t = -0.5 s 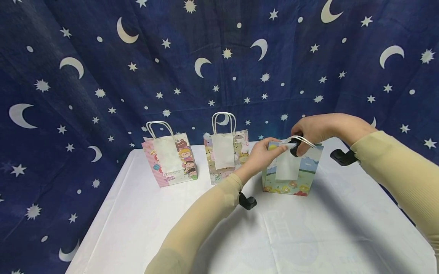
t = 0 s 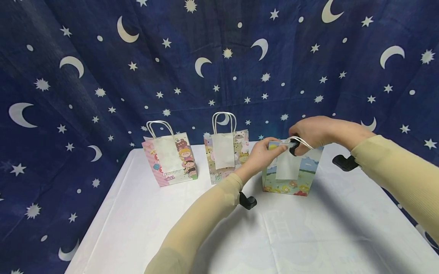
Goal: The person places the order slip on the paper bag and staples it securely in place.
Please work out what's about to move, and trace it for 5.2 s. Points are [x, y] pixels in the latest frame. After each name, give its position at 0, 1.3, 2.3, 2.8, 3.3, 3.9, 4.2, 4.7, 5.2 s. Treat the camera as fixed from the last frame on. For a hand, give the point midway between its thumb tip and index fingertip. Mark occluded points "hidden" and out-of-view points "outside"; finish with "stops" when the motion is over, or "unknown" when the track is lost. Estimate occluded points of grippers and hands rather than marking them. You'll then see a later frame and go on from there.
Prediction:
black stapler: [294, 145] [294, 146] [295, 146] [295, 146] [296, 145] [300, 134] [313, 121] [338, 142] [337, 175]
right hand: [297, 150] [296, 154] [298, 154] [297, 153] [296, 153] [296, 140] [308, 127] [327, 136] [329, 173]

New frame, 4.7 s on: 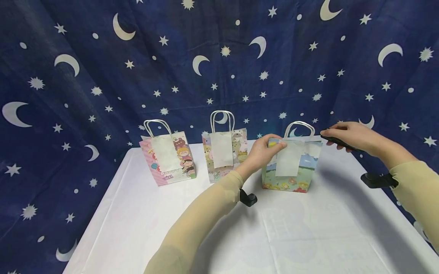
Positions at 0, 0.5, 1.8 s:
black stapler: [337, 141] [335, 173] [328, 189]
left hand: [286, 141] [287, 138] [283, 133]
right hand: [326, 134] [328, 172] [327, 189]

